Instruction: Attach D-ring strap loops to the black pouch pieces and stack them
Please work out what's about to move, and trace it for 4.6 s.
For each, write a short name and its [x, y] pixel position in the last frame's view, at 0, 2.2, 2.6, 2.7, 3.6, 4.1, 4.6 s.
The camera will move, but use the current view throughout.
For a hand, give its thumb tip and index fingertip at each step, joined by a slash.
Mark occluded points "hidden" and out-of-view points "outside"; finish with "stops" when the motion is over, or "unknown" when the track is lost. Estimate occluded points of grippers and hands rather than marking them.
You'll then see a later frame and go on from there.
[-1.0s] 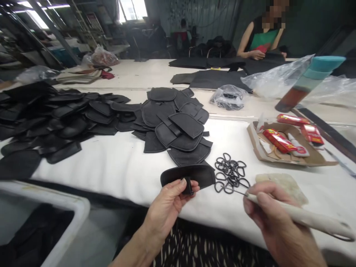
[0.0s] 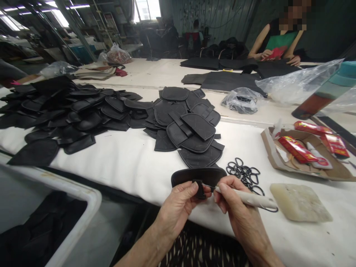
white-handled awl: [248, 198] hidden [292, 233] [292, 229] [259, 226] [240, 211] [243, 204]
black pouch piece: [199, 179] [120, 108] [107, 122] stops
black pouch piece: [200, 155] [200, 155] [200, 155] [200, 155] [198, 184] [199, 194] [198, 195]
left hand: [199, 184]/[207, 187] [119, 116]/[124, 112] [185, 150]/[185, 145] [208, 173]/[214, 172] [200, 152]/[203, 154] [209, 168]/[209, 177] [206, 170]/[207, 176]

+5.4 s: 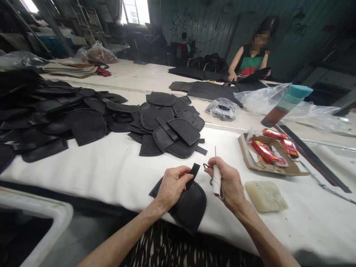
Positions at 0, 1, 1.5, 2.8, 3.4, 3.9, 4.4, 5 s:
white-handled awl: [217, 179] [201, 189] [208, 182] [211, 181] [195, 241] [204, 219] stops
black pouch piece: [184, 202] [183, 206] [184, 206] [192, 194] [187, 188] [185, 185] [185, 188] [186, 191]
black D-ring: [206, 166] [190, 170] [190, 174] [193, 171] hidden hidden hidden hidden
left hand: [193, 175]/[195, 177] [192, 175]/[193, 168] [190, 177]/[192, 171] [183, 179]/[181, 184] [189, 187]/[187, 196] [186, 188]/[190, 199] [186, 194]/[195, 205] [191, 198]/[194, 207]
right hand: [209, 169]/[208, 168] [193, 175]/[189, 177] [196, 173]/[197, 173] [194, 170]/[198, 169] [189, 217]/[185, 235] [194, 199]/[195, 199] [194, 200]/[197, 204] [196, 201]/[199, 206]

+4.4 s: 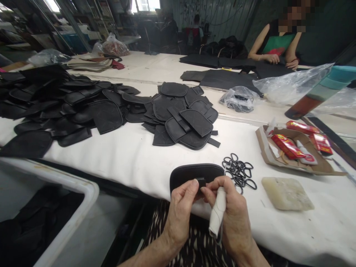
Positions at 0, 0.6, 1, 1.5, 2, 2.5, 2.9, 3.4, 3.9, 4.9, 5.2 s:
white-handled awl: [218, 208] [216, 210] [220, 217] [235, 191] [233, 191] [232, 189] [231, 185] [252, 184] outside outside outside
black pouch piece: [197, 177] [197, 180] [198, 181] [198, 180] [197, 180] [196, 180] [196, 177] [196, 171] [199, 170] [193, 165] [193, 166]
left hand: [199, 182]/[207, 193] [203, 187]/[206, 195] [201, 186]/[205, 193] [200, 183]/[206, 192] [198, 181]/[203, 189] [197, 180]/[203, 187] [198, 177]/[202, 184] [198, 172]/[198, 178] [200, 173]/[198, 177] [193, 172]/[196, 172] [195, 172]/[197, 172]
right hand: [206, 188]/[210, 192] [208, 190]/[211, 195] [212, 193]/[215, 201] [212, 173]/[222, 175] [212, 175]/[221, 177] [209, 174]/[219, 175] [209, 170]/[217, 171] [230, 170]/[238, 168] [326, 209]/[323, 211] [311, 191]/[318, 209] [333, 201]/[338, 216]

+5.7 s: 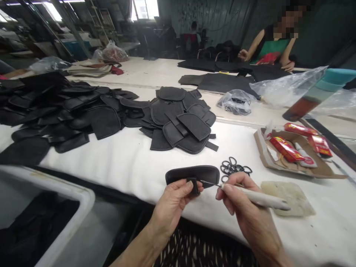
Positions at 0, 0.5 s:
white-handled awl: [256, 197] [238, 191]
right hand: [226, 184]/[229, 189] [212, 181]/[218, 187]

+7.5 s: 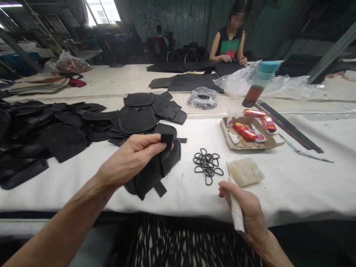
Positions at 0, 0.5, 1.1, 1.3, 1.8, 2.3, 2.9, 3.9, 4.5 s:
white-handled awl: [236, 210] [216, 193] [214, 181] [215, 182] [210, 171] [193, 179] [195, 183] [194, 174] [197, 172]
black pouch piece: [162, 157] [178, 183] [177, 189] [178, 190] [181, 197] [178, 202] [178, 197] [178, 194] [177, 192]
black D-ring: hidden hidden hidden hidden [204, 161] [182, 162] [180, 166] [174, 171] hidden
left hand: [169, 145]/[171, 149] [178, 163]/[180, 170] [178, 166]/[180, 168] [179, 166]/[181, 168] [182, 169]/[184, 176] [181, 171]/[183, 177] [180, 171]/[182, 170] [173, 171]/[175, 167] [168, 176]/[166, 168]
right hand: [224, 195]/[219, 183] [212, 180]/[207, 181] [219, 173]/[212, 177] [220, 174]/[212, 177] [205, 159]/[203, 159] [191, 167]/[185, 167] [191, 170]/[185, 168] [180, 169]/[186, 164] [181, 167]/[186, 165]

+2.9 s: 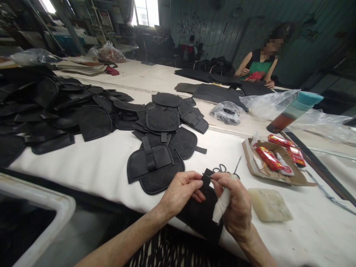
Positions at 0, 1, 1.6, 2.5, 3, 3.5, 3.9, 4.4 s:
white-handled awl: [223, 202] [223, 191] [228, 190] [212, 237] [206, 220] [209, 217] [208, 216] [221, 218]
black pouch piece: [201, 211] [201, 208] [202, 205] [191, 189] [190, 192] stops
black D-ring: [206, 178] [200, 181] hidden hidden hidden hidden hidden hidden
left hand: [205, 182]/[206, 182] [198, 180]/[200, 177] [194, 185]/[191, 176] [194, 189]/[197, 199] [188, 189]/[193, 196] [197, 197]/[203, 205] [196, 196]/[201, 207] [193, 191]/[199, 200]
right hand: [218, 185]/[215, 182] [207, 182]/[214, 178] [209, 180]/[216, 179] [201, 209]/[199, 211] [200, 203]/[201, 204] [199, 201]/[203, 204] [199, 200]/[203, 204] [208, 198]/[214, 195]

